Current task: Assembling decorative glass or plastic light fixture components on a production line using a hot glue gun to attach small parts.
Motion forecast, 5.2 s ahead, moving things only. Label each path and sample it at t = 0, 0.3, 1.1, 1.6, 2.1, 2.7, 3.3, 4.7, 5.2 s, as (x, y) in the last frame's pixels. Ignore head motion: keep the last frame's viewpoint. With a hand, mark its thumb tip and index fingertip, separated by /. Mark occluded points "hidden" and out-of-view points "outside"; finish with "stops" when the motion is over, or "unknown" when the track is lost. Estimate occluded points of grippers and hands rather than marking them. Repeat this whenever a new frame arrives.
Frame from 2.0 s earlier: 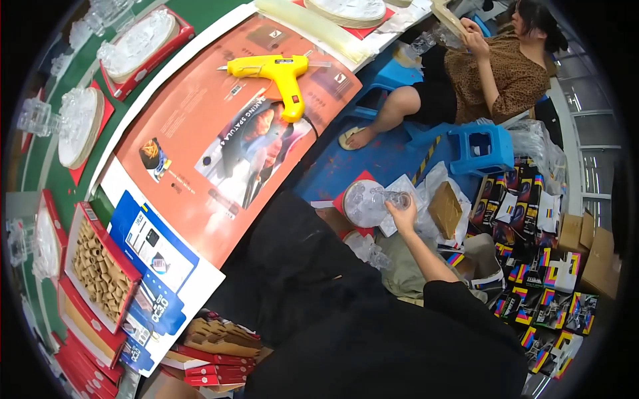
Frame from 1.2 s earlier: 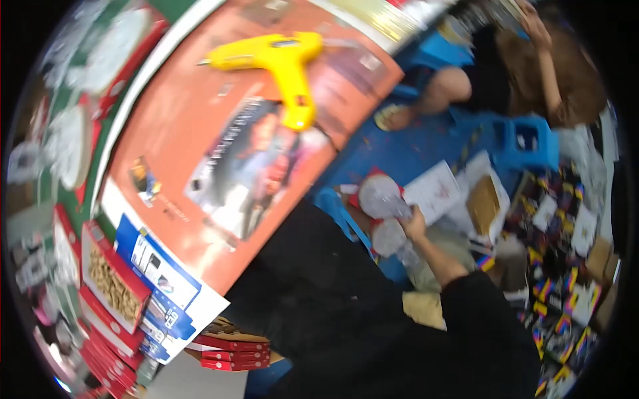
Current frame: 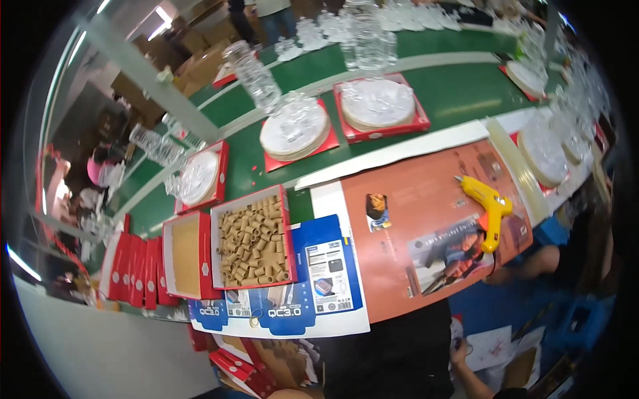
yellow hot glue gun: (491, 203) (491, 203) (491, 203) (491, 203) (493, 202) (463, 247) (397, 247) (465, 217) (467, 216)
red cardboard tray with brown bottom: (188, 255) (188, 255) (215, 243) (389, 253) (381, 253) (399, 256) (396, 257) (406, 254) (408, 256)
right hand: (449, 348)/(456, 338) (429, 326)/(433, 316) (433, 324)/(436, 317) (502, 298)/(502, 293) (489, 230)/(499, 220) (452, 288)/(440, 256) (401, 278)/(396, 255) (455, 240)/(456, 239) (457, 239)/(457, 238)

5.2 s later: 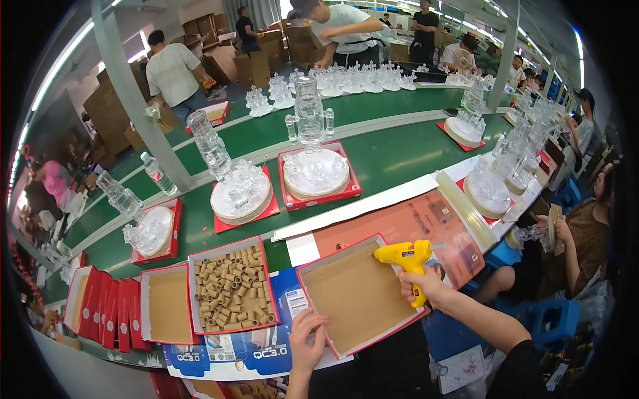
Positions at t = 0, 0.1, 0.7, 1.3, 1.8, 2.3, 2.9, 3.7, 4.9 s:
yellow hot glue gun: (407, 256) (412, 258) (408, 294) (413, 292) (399, 322) (401, 319) (447, 292) (451, 295) (450, 239)
red cardboard tray with brown bottom: (359, 295) (359, 296) (355, 293) (357, 294) (360, 293) (360, 294) (362, 293) (365, 291) (370, 288)
clear glass ornament on white base with red card: (230, 177) (230, 177) (230, 177) (230, 177) (230, 177) (230, 177) (230, 177) (230, 177) (208, 181)
left hand: (322, 327)/(324, 322) (322, 326)/(325, 321) (321, 326)/(326, 323) (321, 327)/(326, 323) (322, 327)/(327, 323) (324, 327)/(329, 323) (324, 327)/(331, 323) (326, 325)/(330, 322) (188, 172)/(183, 179)
right hand: (401, 276)/(401, 275) (405, 279)/(400, 273) (406, 318)/(398, 315) (408, 318)/(399, 313) (402, 347)/(393, 348) (405, 345)/(395, 346) (449, 325)/(439, 317) (454, 328)/(444, 315) (464, 262)/(463, 263)

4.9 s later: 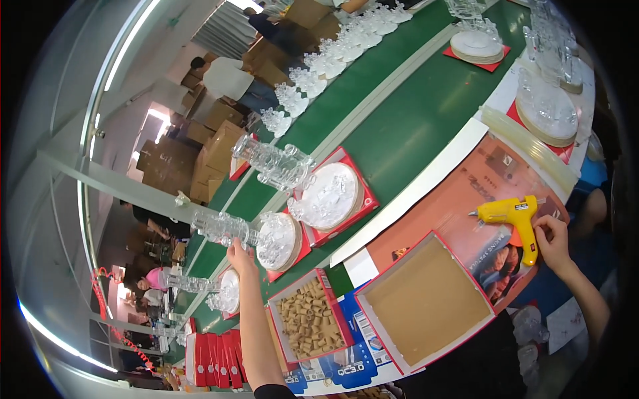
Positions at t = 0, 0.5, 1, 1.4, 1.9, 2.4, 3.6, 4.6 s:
clear glass ornament on white base with red card: (255, 235) (219, 258) (291, 335) (383, 332) (400, 304) (402, 296) (435, 271) (423, 268)
small round red and white tab: hidden hidden (437, 310) (501, 306) (490, 298) (491, 287) hidden hidden
left hand: (234, 237)/(235, 242) (190, 264)/(195, 264) (225, 340)/(228, 315) (332, 357)/(326, 313) (359, 332)/(349, 296) (335, 314)/(347, 292) (413, 283)/(406, 270) (421, 358)/(414, 344)
right hand: (539, 228)/(539, 229) (537, 229)/(536, 228) (530, 225)/(528, 222) (531, 229)/(529, 227) (530, 230)/(528, 229) (536, 240)/(534, 239) (421, 284)/(411, 270) (482, 332)/(483, 318)

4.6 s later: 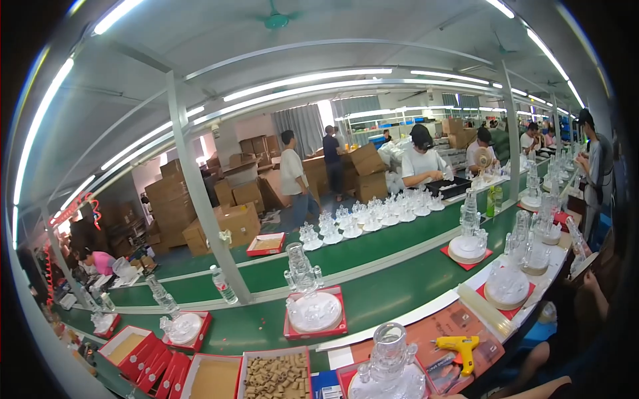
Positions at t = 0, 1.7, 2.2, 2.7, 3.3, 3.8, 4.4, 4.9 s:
yellow hot glue gun: (460, 346) (460, 346) (460, 346) (460, 346) (460, 346) (460, 346) (461, 341) (501, 331)
red cardboard tray with brown bottom: (384, 385) (372, 392) outside outside (373, 376) (379, 381) stops
clear glass ornament on white base with red card: (389, 373) (444, 375) outside (398, 398) (376, 359) stops
small round red and white tab: hidden hidden hidden hidden (415, 394) outside stops
left hand: outside outside outside outside outside (296, 394)/(292, 385) (292, 393)/(289, 386) (283, 397)/(278, 388)
right hand: outside outside outside (420, 357)/(422, 321) (402, 340)/(402, 315) (480, 366)/(482, 359) (466, 362)/(472, 350) (494, 361)/(490, 350)

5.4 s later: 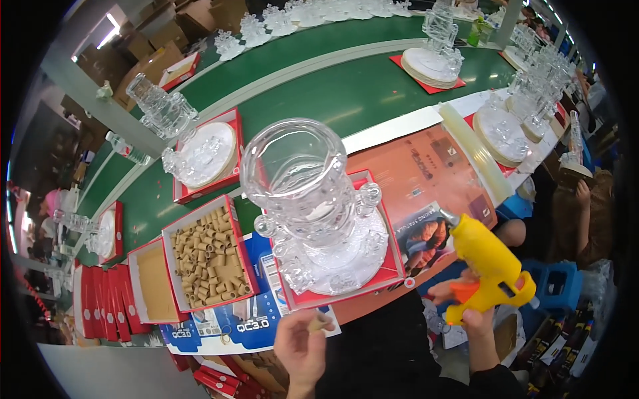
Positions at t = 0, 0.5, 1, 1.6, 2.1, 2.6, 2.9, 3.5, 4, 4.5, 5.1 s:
yellow hot glue gun: (489, 264) (436, 323) (431, 335) (430, 340) (432, 341) (437, 338) stops
small brown cardboard tube: (319, 324) (328, 329) (332, 339) (336, 342) (338, 344) (341, 346) stops
left hand: (309, 326)/(305, 312) (316, 328)/(328, 316) (321, 341)/(333, 324) (324, 347)/(335, 328) (329, 351)/(337, 331) (332, 353)/(339, 332) (334, 352)/(338, 333) (339, 355)/(340, 335) (341, 355)/(340, 336) (345, 354)/(339, 339) (345, 353)/(331, 339)
right hand: (462, 314)/(456, 261) (461, 355)/(426, 333) (447, 365)/(425, 359) (448, 367)/(424, 360) stops

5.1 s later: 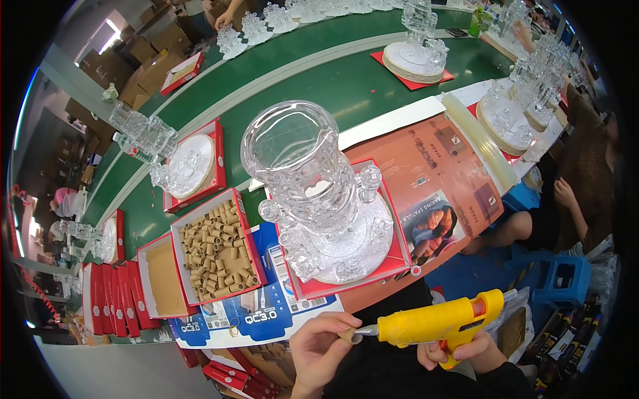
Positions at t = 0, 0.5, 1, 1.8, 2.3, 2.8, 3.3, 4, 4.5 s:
yellow hot glue gun: (444, 321) (444, 320) (444, 320) (443, 323) (466, 225) (462, 191) stops
small brown cardboard tube: (350, 336) (347, 335) (344, 335) (343, 334) (345, 319) (361, 311) (381, 313) (440, 284) (415, 277)
small round red and white tab: (415, 270) (415, 270) (415, 270) (415, 270) (415, 270) (415, 270) (415, 270) (411, 275) (391, 277)
left hand: (353, 340)/(339, 326) (348, 339)/(335, 324) (345, 336)/(332, 324) (344, 335)/(329, 322) (344, 326)/(340, 309) (367, 316)/(366, 306) (390, 313)/(387, 306) (404, 285)/(410, 265) (391, 282)/(389, 270)
right hand: (460, 357)/(434, 346) (454, 356)/(430, 346) (456, 355)/(429, 345) (459, 355)/(435, 346) (475, 233)/(460, 232) (466, 236)/(471, 215) (397, 315)/(386, 304) (448, 283)/(442, 277) (424, 275)/(417, 269)

